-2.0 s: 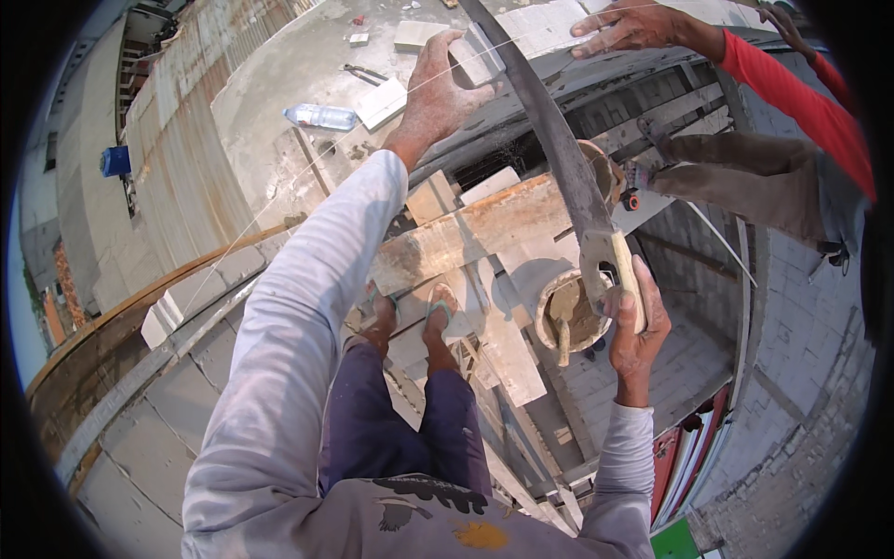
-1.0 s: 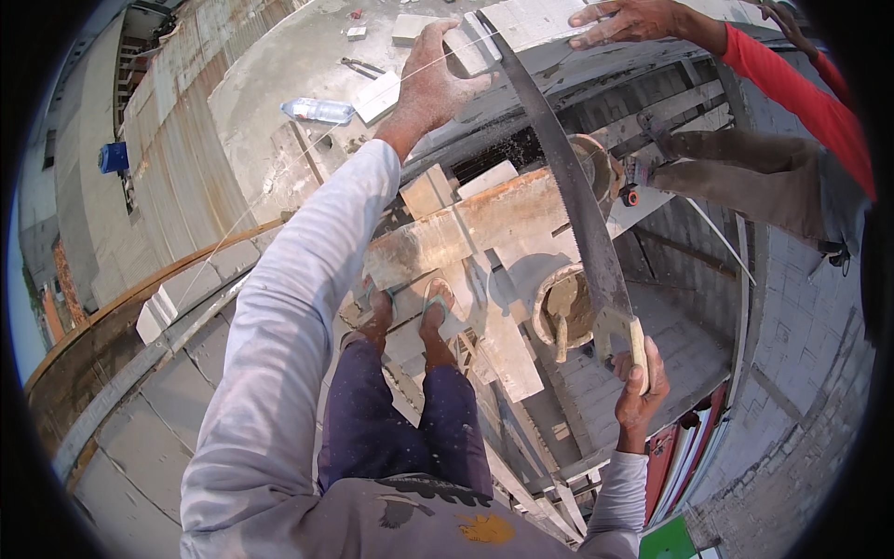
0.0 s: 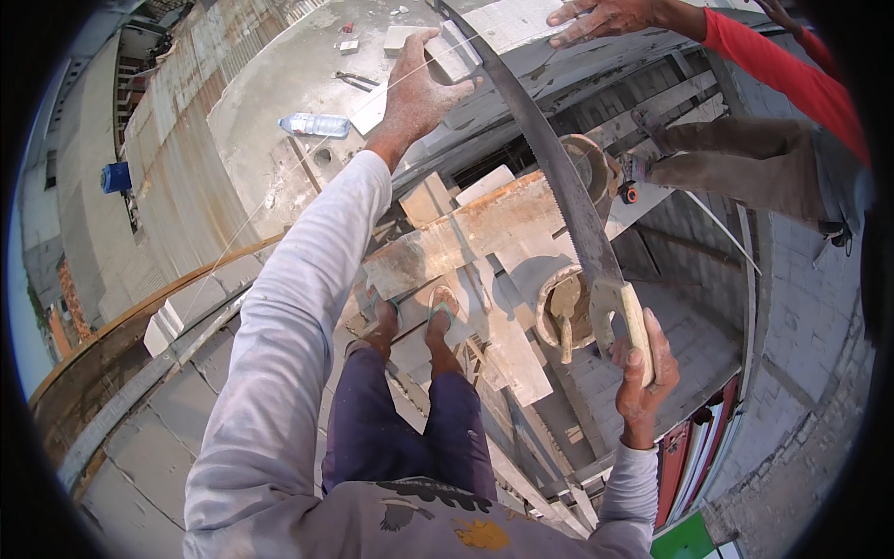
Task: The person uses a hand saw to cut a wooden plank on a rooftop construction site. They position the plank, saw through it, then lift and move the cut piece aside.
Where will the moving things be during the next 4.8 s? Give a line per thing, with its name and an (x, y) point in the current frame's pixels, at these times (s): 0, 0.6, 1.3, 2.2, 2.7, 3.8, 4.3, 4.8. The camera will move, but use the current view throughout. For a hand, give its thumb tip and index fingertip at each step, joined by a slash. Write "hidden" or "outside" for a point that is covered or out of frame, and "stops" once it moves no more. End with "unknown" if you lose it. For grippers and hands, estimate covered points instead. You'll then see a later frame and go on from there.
hand saw with cream handle: (570, 196) (610, 202) (561, 150) (531, 171) (494, 170) (515, 167) (499, 153) (504, 168)
left hand: (476, 84)/(435, 33) (477, 81)/(434, 32) (482, 83)/(442, 32) (473, 102)/(415, 51) (485, 93)/(459, 85) (470, 84)/(439, 45) (467, 88)/(443, 46) (461, 69)/(449, 51)
right hand: (634, 350)/(647, 309) (711, 356)/(711, 307) (624, 248)/(628, 213) (554, 319)/(560, 288) (533, 317)/(526, 294) (546, 325)/(541, 298) (532, 294)/(521, 258) (517, 311)/(510, 285)

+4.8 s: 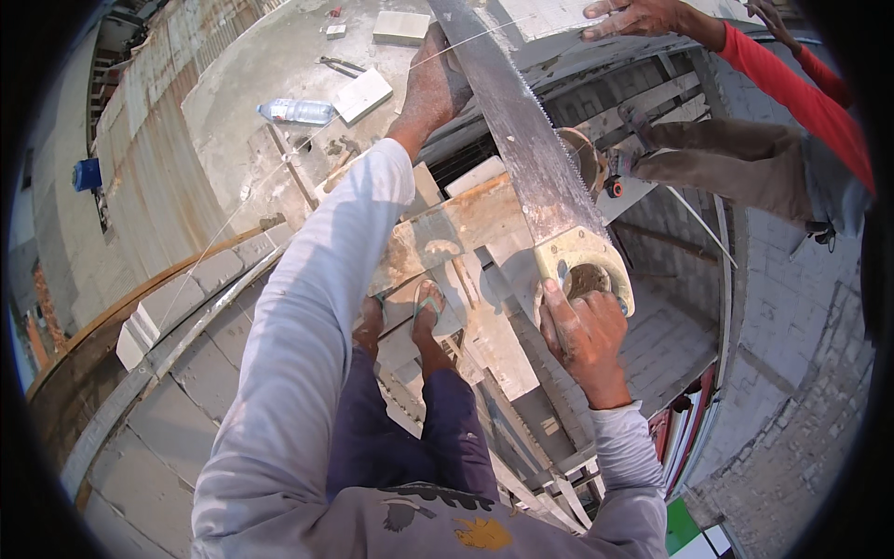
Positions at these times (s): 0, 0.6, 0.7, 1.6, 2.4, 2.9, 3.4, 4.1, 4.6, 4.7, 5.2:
hand saw with cream handle: (534, 154) (531, 128) (538, 157) (531, 408) (520, 372) (521, 422) (528, 427) (500, 428) (496, 419) (493, 422) (494, 408)
stained wooden plank: (454, 228) (454, 228) (454, 228) (454, 228) (476, 223) (558, 242) (66, 153) (213, 128) (242, 119) stops
left hand: (482, 50)/(467, 32) (484, 68)/(459, 26) (486, 71)/(458, 22) (410, 173)/(398, 154) (428, 243)/(421, 228) (387, 337)/(352, 301) (136, 66)/(140, 41) (203, 118)/(207, 112) (213, 129)/(222, 123) stops
right hand: (542, 304)/(544, 277) (530, 275)/(525, 241) (541, 306)/(542, 280) (539, 510)/(544, 496) (524, 451)/(529, 440) (528, 455)/(531, 440) (538, 467)/(544, 451) (515, 479)/(521, 466) (508, 478)/(515, 466) (506, 477)/(514, 464) (504, 471)/(512, 456)

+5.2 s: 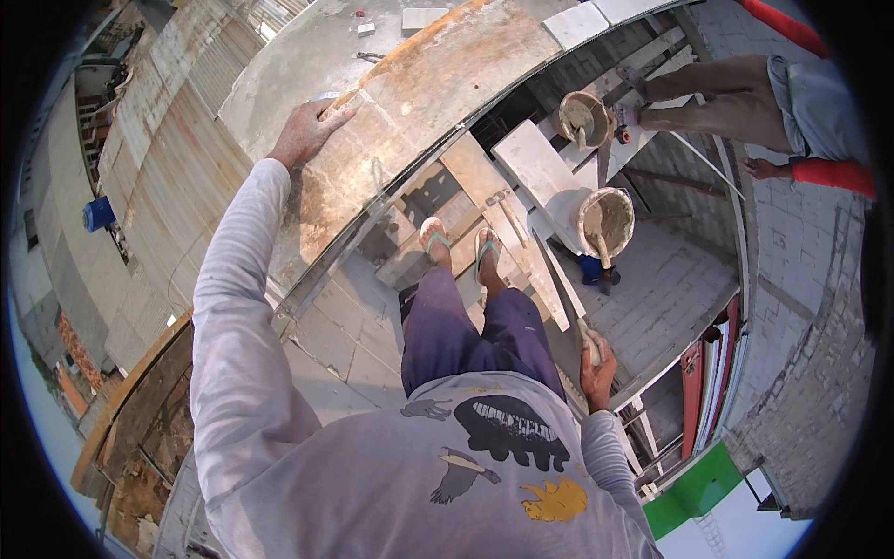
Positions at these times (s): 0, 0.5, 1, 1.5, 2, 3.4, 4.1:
hand saw with cream handle: (570, 296) (571, 291) (547, 277) (537, 272) (529, 267) (522, 266) (530, 265)
stained wooden plank: (412, 101) (413, 102) (393, 127) (392, 136) (385, 137) (386, 132) (400, 117)
left hand: (353, 112)/(344, 107) (356, 114)/(345, 107) (354, 131)/(338, 107) (351, 143)/(332, 119) (348, 146)/(328, 124) (338, 155)/(315, 137) (320, 138)/(300, 143)
right hand: (586, 343)/(589, 334) (588, 333)/(590, 324) (580, 320)/(582, 309) (573, 316)/(573, 304) (569, 308)/(571, 292) (553, 296)/(553, 280) (560, 297)/(559, 283)

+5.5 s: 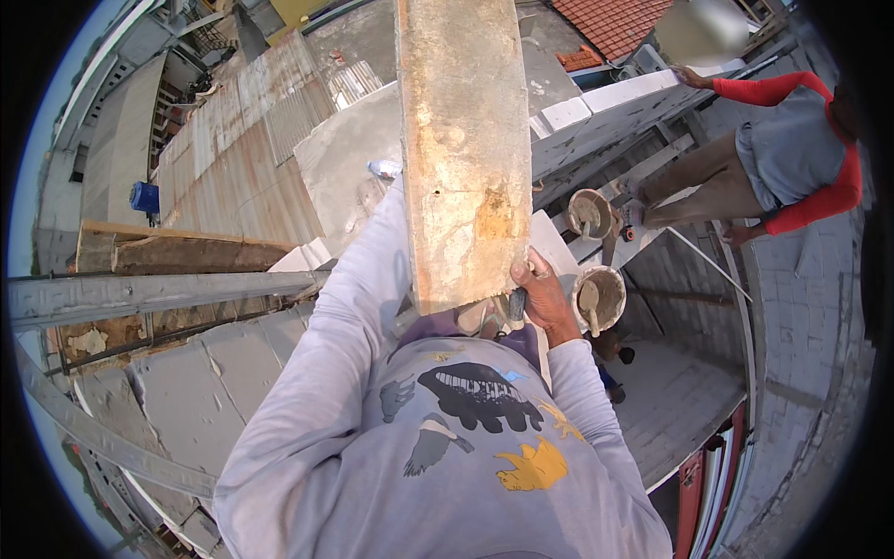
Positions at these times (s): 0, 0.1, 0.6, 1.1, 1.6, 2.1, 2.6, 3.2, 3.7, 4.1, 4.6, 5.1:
hand saw with cream handle: (514, 305) (520, 311) (552, 289) (541, 308) (545, 301) (501, 251) (477, 202) (479, 195) (484, 196) (483, 217) (472, 227) (463, 232)
stained wooden plank: (464, 126) (460, 130) (427, 110) (362, 107) (390, 153) (405, 164) (413, 166) (420, 170) (423, 169) (429, 169) stops
left hand: (443, 79)/(511, 75) (419, 47)/(469, 49) (360, 78)/(365, 76) (364, 119)/(365, 117) (391, 168)/(390, 166) (406, 178)/(407, 180) (410, 183)/(414, 186) (416, 190)/(433, 198) (373, 171)/(355, 172) (374, 177)/(359, 175) stops
right hand: (515, 262)/(503, 245) (520, 270)/(511, 255) (550, 270)/(545, 277) (548, 294)/(545, 300) (548, 292)/(548, 299) (511, 228)/(507, 234) (485, 151)/(482, 167) (486, 154)/(484, 164) (491, 151)/(485, 162) (486, 175)/(480, 186) (467, 187)/(466, 196) (458, 202)/(457, 207)

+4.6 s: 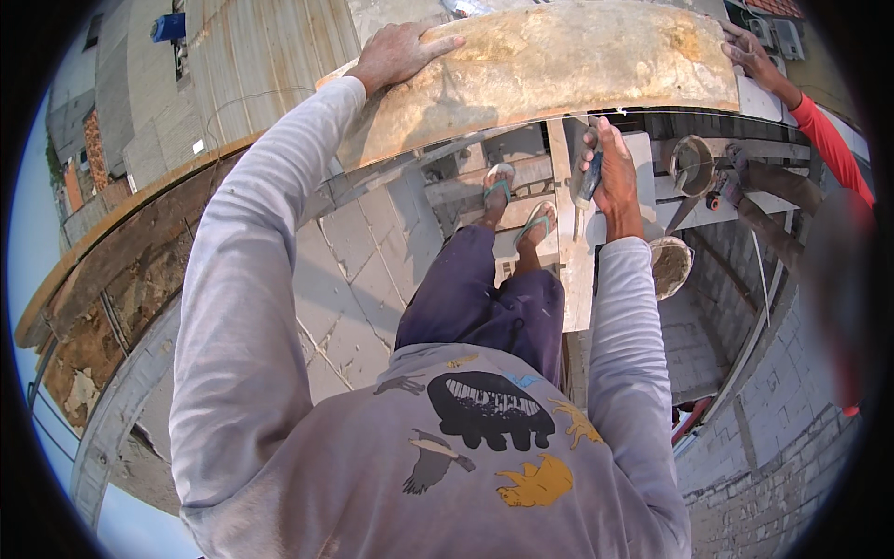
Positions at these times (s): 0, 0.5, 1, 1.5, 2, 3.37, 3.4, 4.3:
hand saw with cream handle: (584, 175) (570, 174) (532, 182) (534, 191) (548, 207) (580, 185) (581, 187) (606, 258)
stained wooden plank: (545, 64) (547, 66) (548, 68) (548, 71) (556, 76) (549, 93) (552, 92) (541, 86)
left hand: (461, 48)/(436, 31) (459, 48)/(432, 30) (462, 49)/(437, 31) (461, 48)/(434, 34) (457, 48)/(432, 43) (456, 67)/(441, 60) (454, 67)/(438, 63) (537, 138)/(528, 124)
right hand: (603, 120)/(590, 121) (580, 133)/(573, 131) (531, 113)/(532, 129) (540, 124)/(533, 133) (558, 150)/(554, 155) (601, 128)/(589, 134) (602, 129)/(590, 136) (632, 237)/(627, 234)

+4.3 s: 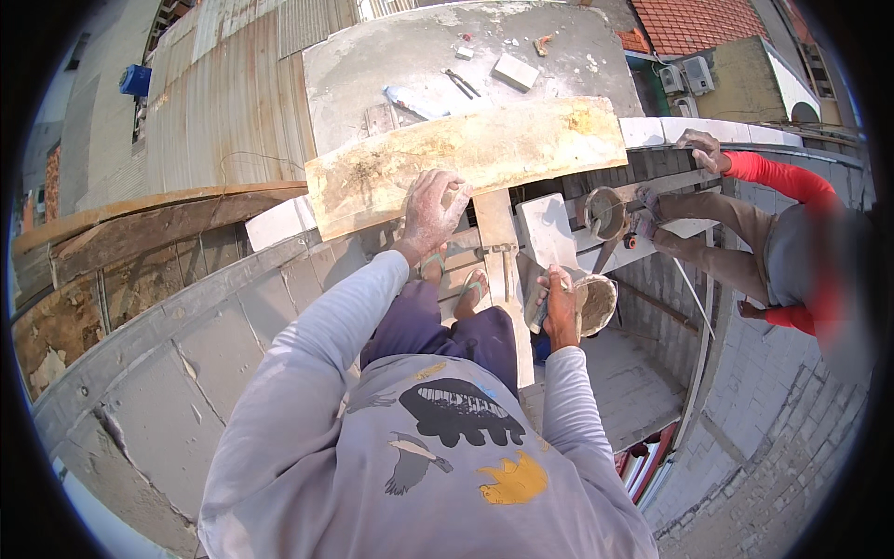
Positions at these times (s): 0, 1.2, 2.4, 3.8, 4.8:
hand saw with cream handle: (534, 291) (566, 309) (539, 298) (507, 291) (520, 293)
left hand: (466, 192)/(459, 183) (354, 220)/(363, 216) (388, 277)/(386, 276) (373, 240)/(359, 232) (350, 227)/(302, 221)
right hand: (552, 268)/(548, 268) (577, 293)/(570, 295) (562, 319)/(568, 305) (534, 340)/(541, 331) (543, 322)/(549, 315)

